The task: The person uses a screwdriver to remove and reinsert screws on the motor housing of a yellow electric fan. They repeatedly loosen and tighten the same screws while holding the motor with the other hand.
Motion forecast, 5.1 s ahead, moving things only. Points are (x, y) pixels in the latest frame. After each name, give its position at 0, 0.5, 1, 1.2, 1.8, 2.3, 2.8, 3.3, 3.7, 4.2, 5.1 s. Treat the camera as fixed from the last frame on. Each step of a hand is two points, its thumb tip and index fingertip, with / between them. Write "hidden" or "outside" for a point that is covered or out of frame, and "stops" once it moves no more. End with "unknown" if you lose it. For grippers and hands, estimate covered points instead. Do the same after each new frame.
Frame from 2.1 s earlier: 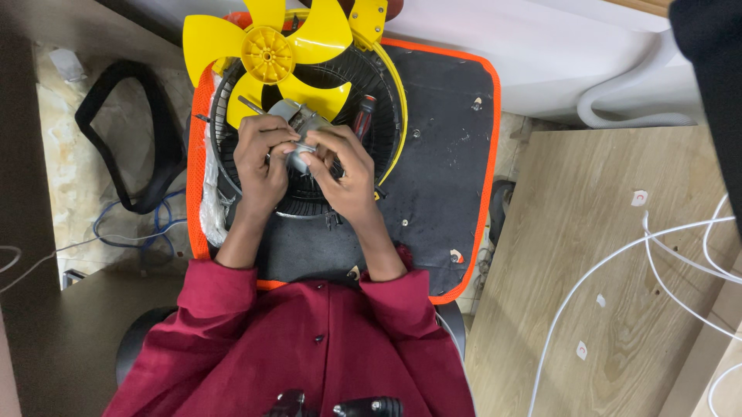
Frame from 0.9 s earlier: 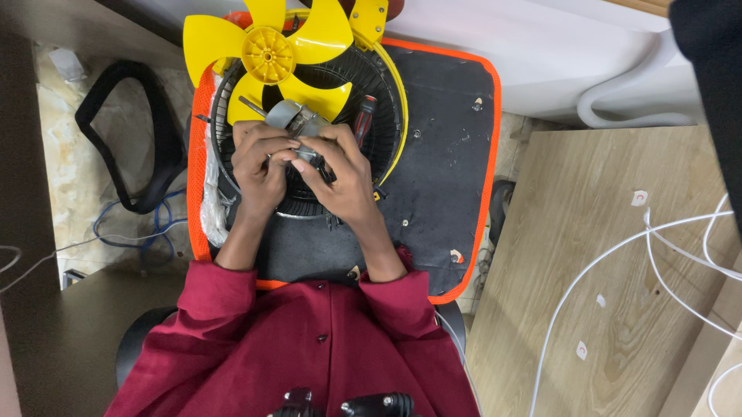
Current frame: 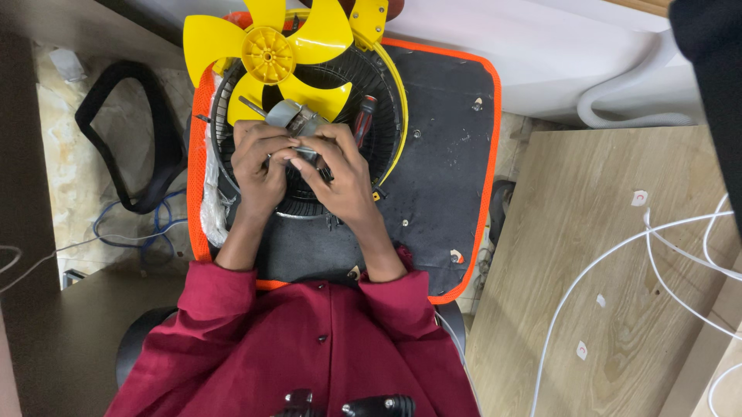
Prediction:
silver fan motor: (298, 132) (298, 132) (296, 134) (298, 134) (299, 129) (303, 120) (300, 120) (298, 123) (296, 123) (297, 120) (312, 121)
left hand: (298, 146)/(293, 142) (298, 145)/(293, 140) (252, 114)/(257, 112) (256, 113)/(261, 112) (261, 96)/(261, 101) (260, 67)/(276, 79) (251, 77)/(269, 86) (255, 79)/(270, 87) (252, 79)/(268, 85) (250, 78)/(266, 84) (290, 104)/(291, 97)
right hand: (297, 160)/(303, 141) (298, 156)/(300, 143) (299, 162)/(301, 146) (305, 164)/(300, 150) (324, 133)/(317, 116) (328, 107)/(328, 92) (315, 117)/(313, 92) (303, 111)/(308, 80) (300, 111)/(305, 83) (293, 137)/(307, 87) (308, 112)/(316, 89)

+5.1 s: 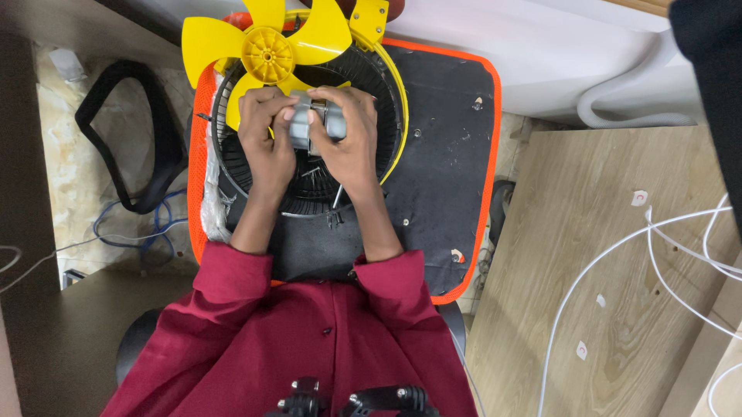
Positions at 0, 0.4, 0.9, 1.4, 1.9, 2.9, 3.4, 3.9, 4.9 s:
silver fan motor: (312, 124) (295, 125) (295, 128) (299, 128) stops
red and black screwdriver: (358, 137) (358, 137) (358, 137) (358, 137) (358, 137) (356, 142) (392, 117) (398, 101) (388, 113)
left hand: (291, 107)/(291, 100) (274, 106)/(274, 100) (268, 116)/(268, 108) (273, 115)/(268, 105) (276, 118)/(270, 109) (279, 119)/(276, 103) (280, 120)/(276, 104) (282, 121)/(281, 107) (279, 121)/(280, 110)
right hand: (309, 115)/(317, 92) (292, 126)/(296, 100) (291, 126)/(309, 113) (293, 125)/(308, 116) (293, 125)/(309, 116) (349, 124)/(372, 84) (417, 93)/(461, 63) (440, 99)/(478, 78) (427, 122)/(474, 98)

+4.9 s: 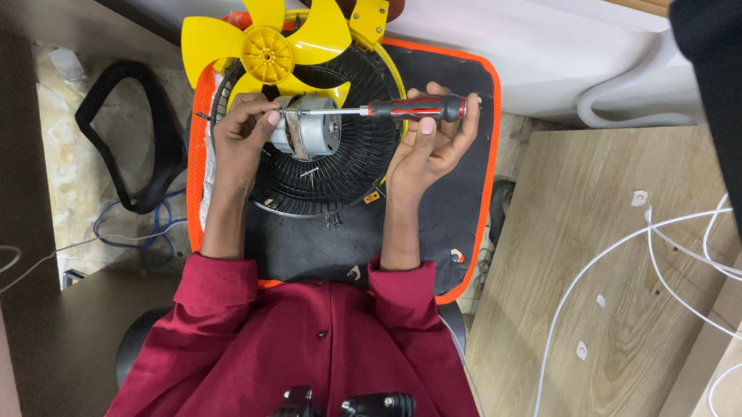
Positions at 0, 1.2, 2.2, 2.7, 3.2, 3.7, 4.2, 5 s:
right hand: (428, 119)/(476, 95) (403, 121)/(464, 108) stops

